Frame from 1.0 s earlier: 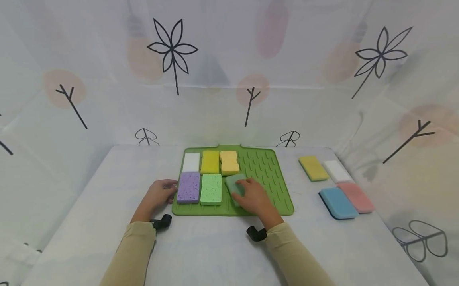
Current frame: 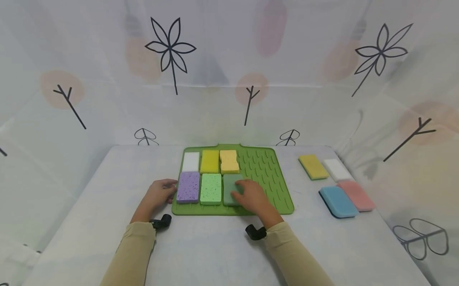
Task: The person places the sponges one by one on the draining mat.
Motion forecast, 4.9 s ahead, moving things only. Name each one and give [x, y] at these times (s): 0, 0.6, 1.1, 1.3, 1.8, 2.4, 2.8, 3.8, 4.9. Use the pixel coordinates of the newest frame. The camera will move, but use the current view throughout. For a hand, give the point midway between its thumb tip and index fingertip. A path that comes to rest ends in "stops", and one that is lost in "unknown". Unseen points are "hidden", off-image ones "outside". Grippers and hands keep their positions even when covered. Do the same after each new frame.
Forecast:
right hand: [240, 188] [249, 186] [260, 186] [265, 187] [281, 187] [301, 187] [315, 188] [337, 196] [341, 200]

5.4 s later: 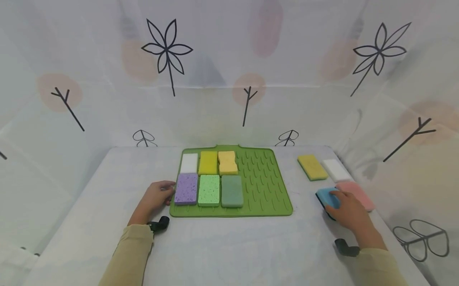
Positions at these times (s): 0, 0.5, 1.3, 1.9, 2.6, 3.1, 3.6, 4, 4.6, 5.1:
blue sponge: [334, 203] [326, 197] [305, 185] [291, 178] [279, 173] [270, 169] [263, 167] [259, 167] [253, 164] [248, 163]
right hand: [338, 201] [330, 195] [309, 181] [296, 175] [284, 170] [276, 167] [268, 165] [264, 165] [258, 162] [252, 160]

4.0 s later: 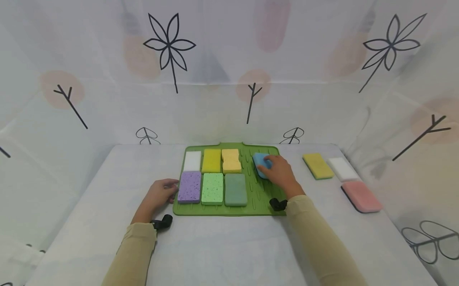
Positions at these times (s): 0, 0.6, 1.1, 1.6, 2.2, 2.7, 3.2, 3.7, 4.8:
blue sponge: [263, 165] [257, 163] [252, 161] stops
right hand: [268, 163] [262, 160] [256, 158] [254, 157] [254, 158] [270, 161] [285, 165] [300, 169] [353, 184]

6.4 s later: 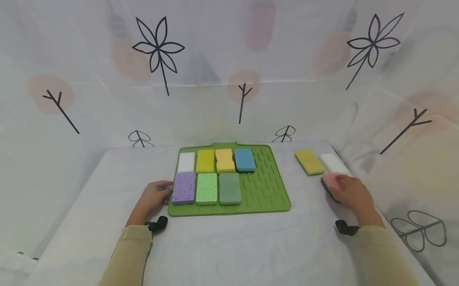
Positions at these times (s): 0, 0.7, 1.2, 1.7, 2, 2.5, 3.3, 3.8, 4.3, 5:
pink sponge: [338, 188] [311, 182] [297, 179] [283, 180] [276, 182] [265, 183] [254, 184] stops
right hand: [342, 181] [317, 177] [303, 174] [290, 175] [282, 176] [271, 178] [259, 179] stops

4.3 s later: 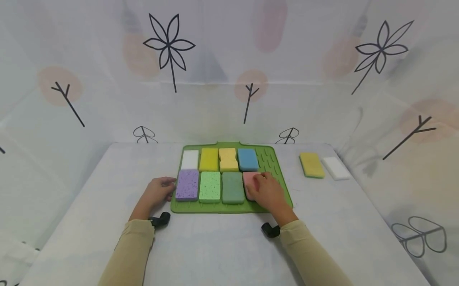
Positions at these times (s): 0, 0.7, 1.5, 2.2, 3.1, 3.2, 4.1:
right hand: [258, 181] [261, 179] [279, 167] [291, 162] [306, 163] [308, 164] [313, 168]

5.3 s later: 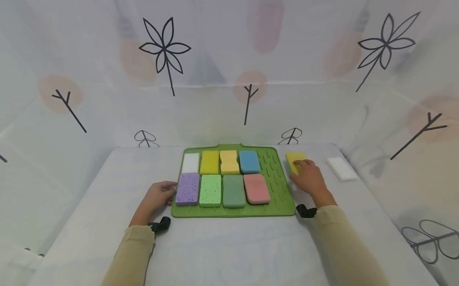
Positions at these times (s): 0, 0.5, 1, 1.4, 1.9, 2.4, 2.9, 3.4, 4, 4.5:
yellow sponge with green backing: [298, 164] [289, 162] [282, 162] [277, 161] [271, 161] stops
right hand: [302, 168] [293, 167] [286, 166] [280, 166] [274, 166] [273, 167] unknown

